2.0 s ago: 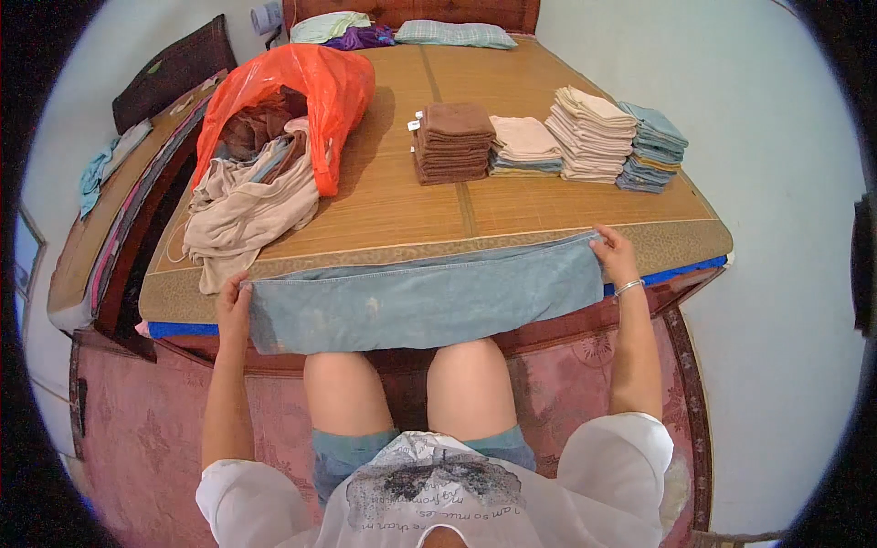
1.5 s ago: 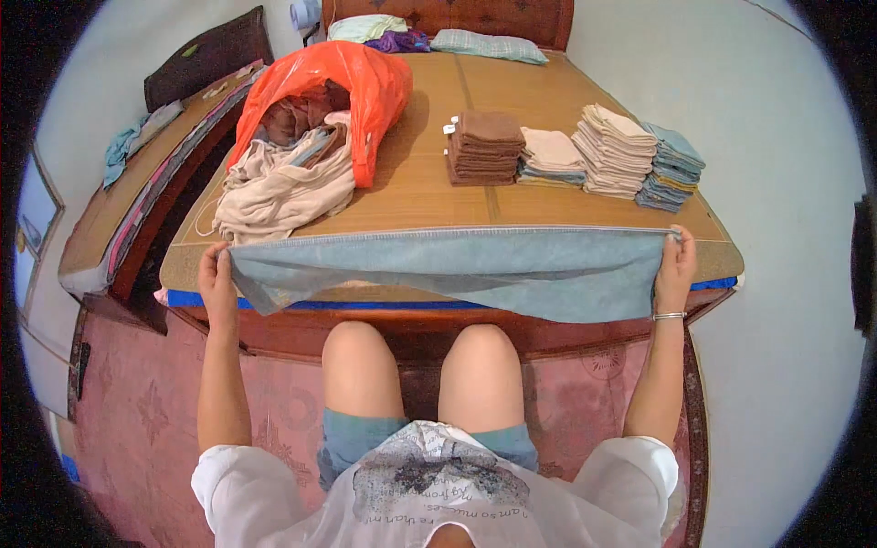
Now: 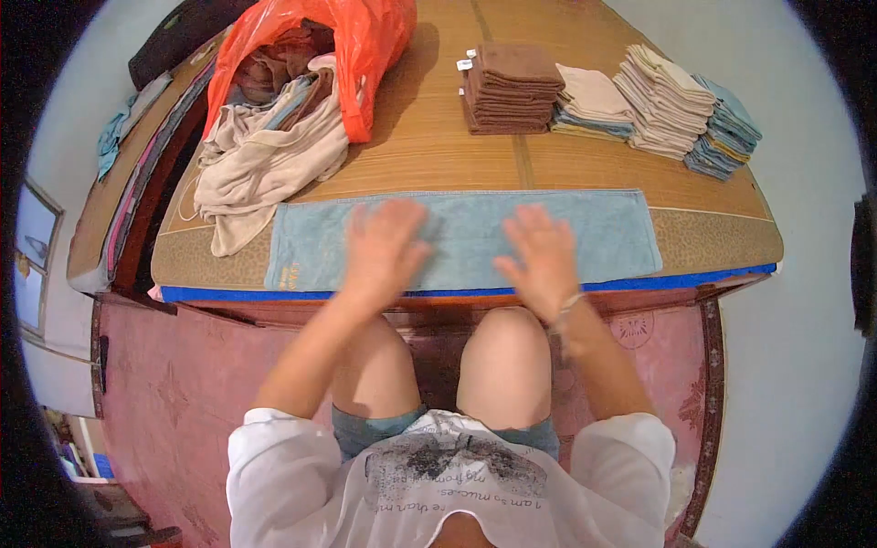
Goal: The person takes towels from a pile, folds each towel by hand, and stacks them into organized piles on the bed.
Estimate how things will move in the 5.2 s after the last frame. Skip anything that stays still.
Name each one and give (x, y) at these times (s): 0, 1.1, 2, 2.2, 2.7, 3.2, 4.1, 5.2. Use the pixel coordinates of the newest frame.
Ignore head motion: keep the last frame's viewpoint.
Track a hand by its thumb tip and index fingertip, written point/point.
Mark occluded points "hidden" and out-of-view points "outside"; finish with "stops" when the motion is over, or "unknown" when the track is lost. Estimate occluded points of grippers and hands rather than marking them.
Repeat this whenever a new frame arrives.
left hand: (422, 249)/(418, 211) (331, 235)/(314, 200) (333, 237)/(313, 203) (331, 236)/(311, 202) (545, 273)/(546, 222) (535, 273)/(531, 221) (321, 229)/(307, 197) (359, 252)/(345, 219)
right hand: (499, 262)/(510, 221) (632, 207)/(641, 192) (595, 207)/(606, 186) (584, 216)/(599, 190) (577, 213)/(593, 186) (567, 240)/(588, 208) unknown

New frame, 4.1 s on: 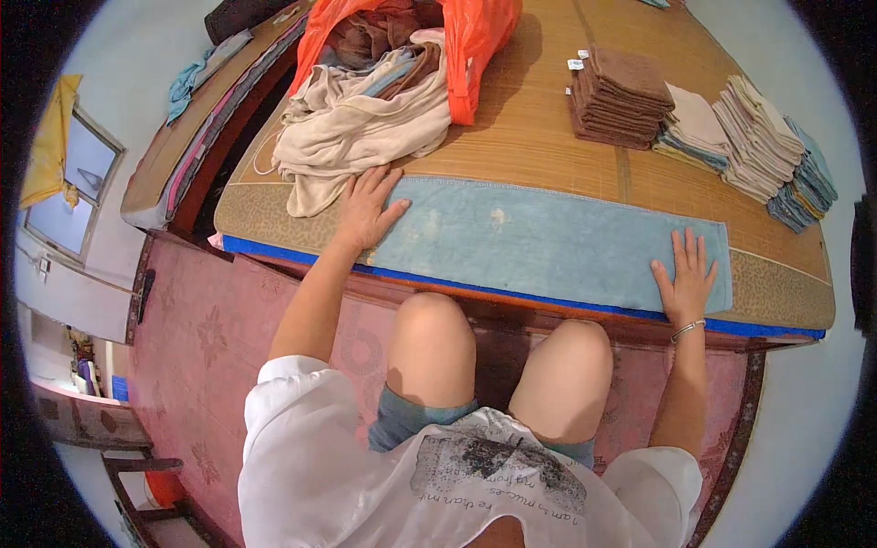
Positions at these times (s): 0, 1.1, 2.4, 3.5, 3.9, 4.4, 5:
light blue towel: (545, 247) (545, 241) (564, 244) (563, 243) (550, 237) stops
left hand: (407, 205)/(395, 169) (444, 235)/(435, 199) (498, 277)/(496, 213) (505, 273)/(503, 212) (508, 266)/(504, 207) (506, 266)/(501, 209) (553, 236)/(543, 187)

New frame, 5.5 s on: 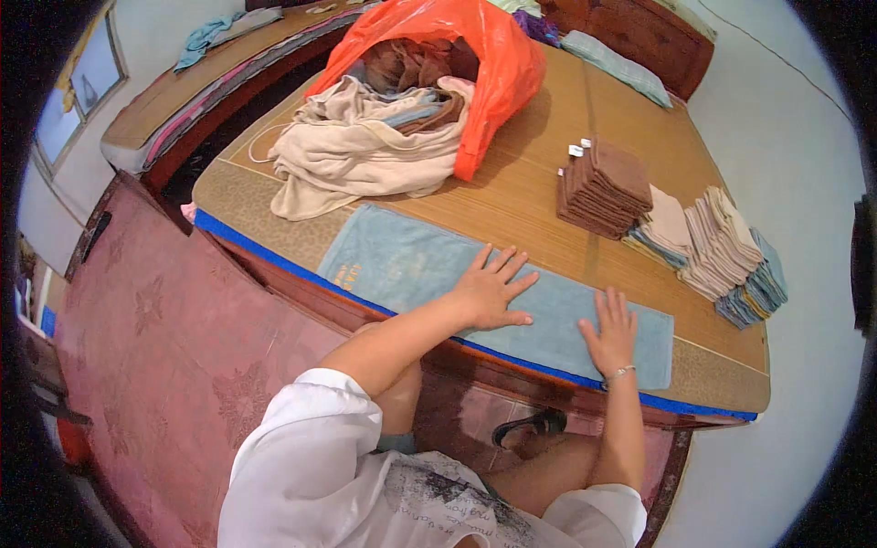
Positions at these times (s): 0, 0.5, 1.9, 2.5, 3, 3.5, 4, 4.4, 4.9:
light blue towel: (504, 301) (513, 301) (523, 308) (528, 308) (528, 307) (520, 308) (521, 306) (530, 310) (529, 309)
left hand: (529, 320)/(532, 271) (412, 249)/(413, 206) (503, 377)/(532, 324) (463, 358)/(488, 311) (475, 318)/(482, 266) (457, 284)/(459, 236) (436, 267)/(438, 226) (486, 344)/(503, 294) (347, 246)/(340, 215)
right hand: (581, 324)/(600, 294) (607, 330)/(626, 306) (520, 376)/(540, 326) (588, 371)/(616, 338) (577, 336)/(604, 308) (589, 321)/(613, 296) (577, 322)/(605, 293) (566, 341)/(586, 309) (620, 344)/(644, 325)

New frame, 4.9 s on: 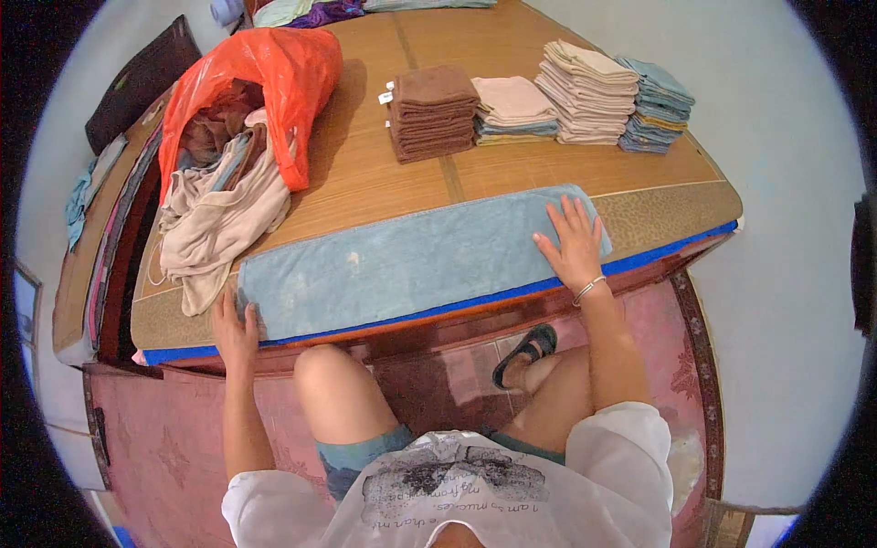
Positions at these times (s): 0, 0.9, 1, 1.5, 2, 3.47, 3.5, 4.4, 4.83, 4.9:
light blue towel: (422, 262) (458, 250) (465, 250) (502, 237) (506, 239) (435, 253) stops
left hand: (253, 306)/(233, 286) (442, 280)/(431, 238) (447, 289)/(435, 244) (490, 339)/(485, 294) (492, 343)/(484, 289) (416, 258)/(388, 218) (406, 256)/(376, 217) unknown
right hand: (537, 239)/(551, 208) (437, 228)/(415, 249) (440, 241)/(430, 245) (577, 205)/(580, 187) (585, 214)/(592, 198) (458, 251)/(476, 210) (457, 251)/(475, 209) (470, 260)/(484, 217) (468, 235)/(478, 198) (455, 238)/(462, 203)

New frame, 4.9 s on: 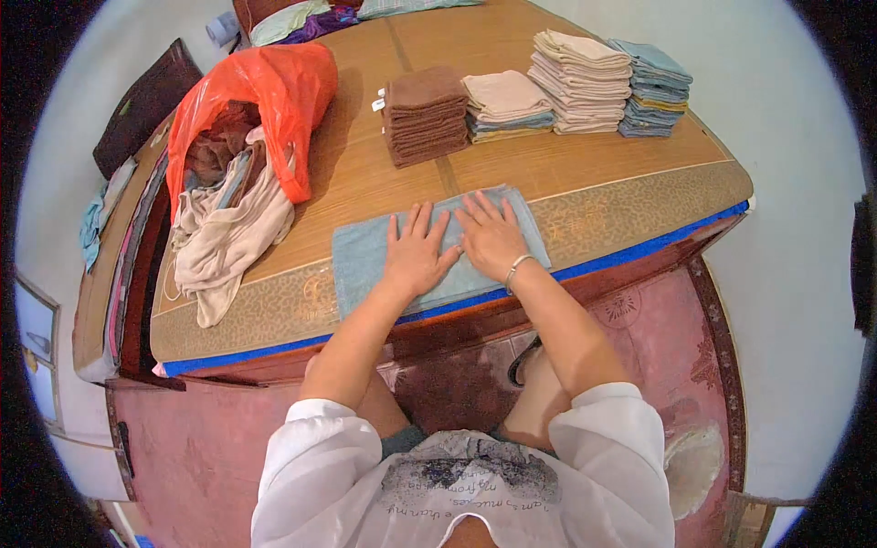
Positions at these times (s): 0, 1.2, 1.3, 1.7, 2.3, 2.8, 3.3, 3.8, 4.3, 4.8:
light blue towel: (441, 252) (433, 250) (434, 251) (412, 253) (380, 251) (388, 251) (389, 251) (390, 263) (385, 267) (393, 266)
left hand: (459, 251)/(442, 211) (467, 265)/(462, 245) (468, 264)/(463, 243) (437, 211)/(448, 215) (358, 236)/(356, 223) (364, 222)/(366, 214) (359, 231)/(357, 218) (364, 271)/(354, 254) (354, 280)/(343, 260) (355, 282)/(326, 260)
right hand: (458, 237)/(464, 202) (514, 245)/(530, 238) (510, 241)/(524, 234) (458, 254)/(465, 216) (418, 285)/(411, 245) (409, 330)/(398, 314) (440, 313)/(440, 290) (447, 307)/(444, 291) stops

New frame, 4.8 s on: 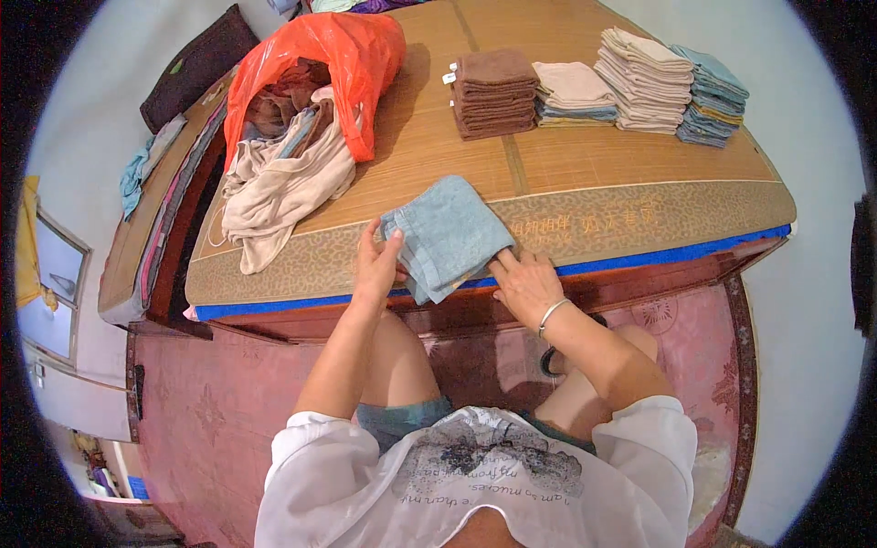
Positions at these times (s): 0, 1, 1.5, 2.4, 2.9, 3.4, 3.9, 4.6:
light blue towel: (447, 234) (437, 239) (438, 238) (496, 219) (499, 219) (608, 111) (578, 77) (574, 74)
left hand: (406, 245)/(379, 222) (480, 219)/(465, 191) (484, 220)/(458, 188) (502, 233)/(474, 197) (499, 229)/(475, 198) (491, 224)/(474, 199) (503, 240)/(488, 214) (509, 237)/(491, 215)
right hand: (501, 286)/(499, 265) (492, 298)/(490, 275) (499, 235)/(504, 220) (543, 221)/(533, 219) (518, 243)/(518, 234) (649, 129)/(645, 110) (589, 90)/(590, 94) (594, 107)/(613, 108)

